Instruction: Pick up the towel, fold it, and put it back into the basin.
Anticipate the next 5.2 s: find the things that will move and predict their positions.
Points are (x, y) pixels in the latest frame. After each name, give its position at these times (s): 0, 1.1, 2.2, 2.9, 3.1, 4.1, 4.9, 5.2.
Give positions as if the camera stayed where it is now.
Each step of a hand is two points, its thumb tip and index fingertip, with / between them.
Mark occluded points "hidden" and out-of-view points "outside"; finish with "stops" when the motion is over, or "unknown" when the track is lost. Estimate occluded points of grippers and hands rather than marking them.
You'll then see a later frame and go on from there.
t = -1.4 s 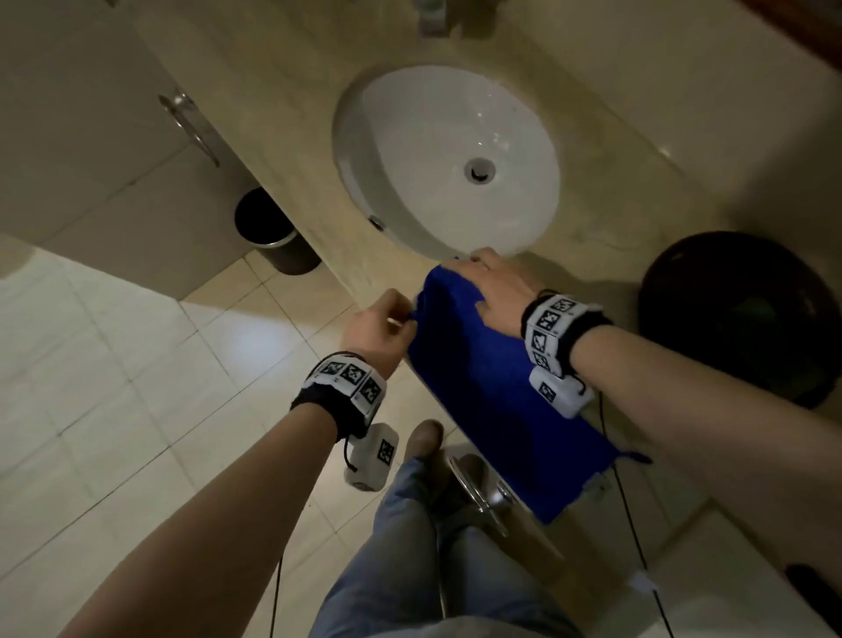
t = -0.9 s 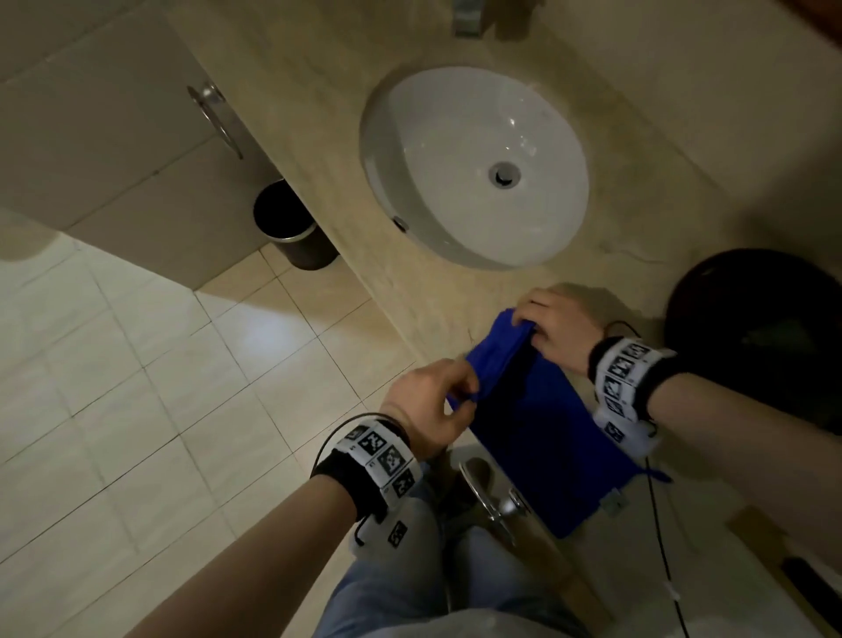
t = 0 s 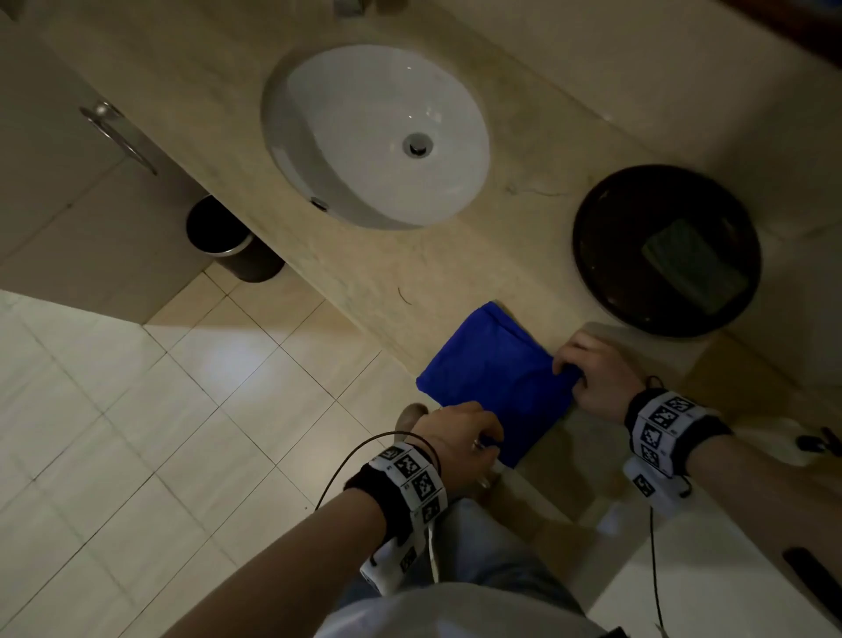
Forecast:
blue towel: (497, 379) (471, 352) (496, 369) (495, 374) (495, 378) (572, 262) (594, 273) (605, 254)
left hand: (497, 443)/(502, 433) (406, 338)/(402, 326) (471, 419)/(476, 400) (471, 392)/(456, 355) (467, 389)/(454, 365) (535, 180)/(530, 206) (584, 197)/(571, 208) (604, 181)/(594, 196)
right hand: (586, 388)/(562, 380) (475, 292)/(476, 285) (551, 383)/(544, 371) (517, 351)/(520, 337) (520, 354)/(527, 345) (615, 272)/(631, 256) (638, 295)/(659, 285) (641, 278)/(656, 275)

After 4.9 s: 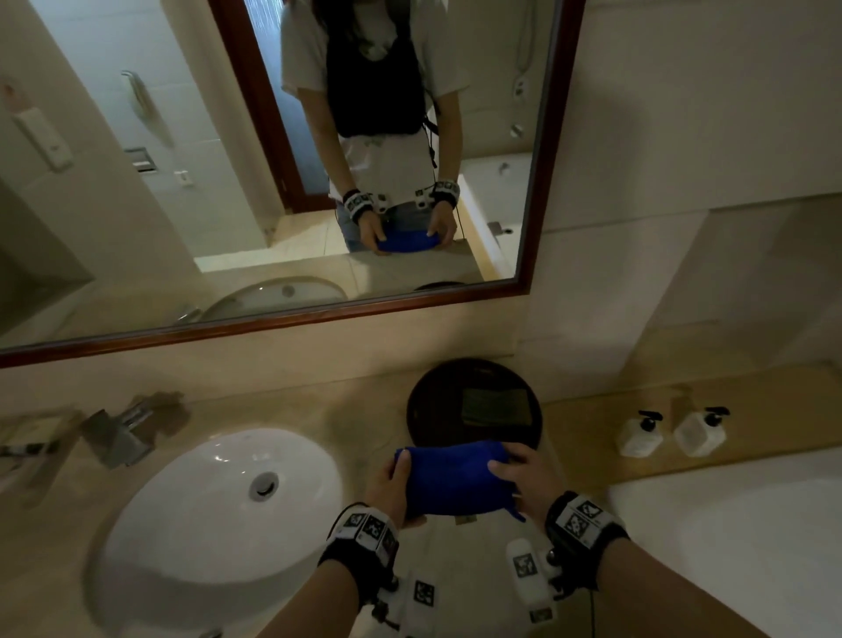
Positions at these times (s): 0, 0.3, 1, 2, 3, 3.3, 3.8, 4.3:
blue towel: (455, 479) (449, 458) (457, 384) (471, 390) (449, 418) (445, 413) (465, 384) (463, 389)
grey-green folded cloth: (496, 408) (496, 408) (496, 408) hidden (468, 456) (467, 453) stops
left hand: (407, 449)/(406, 455) (408, 426)/(411, 433) (431, 376)/(428, 378) (472, 399)/(439, 377) (448, 427)/(426, 413) (441, 407)/(413, 407) (445, 372)/(433, 377) (428, 390)/(417, 382)
right hand: (487, 467)/(490, 447) (479, 452)/(483, 439) (481, 382)/(488, 368) (494, 398)/(499, 374) (473, 414)/(471, 393) (468, 412)/(468, 390) (488, 383)/(497, 367) (493, 379)/(498, 385)

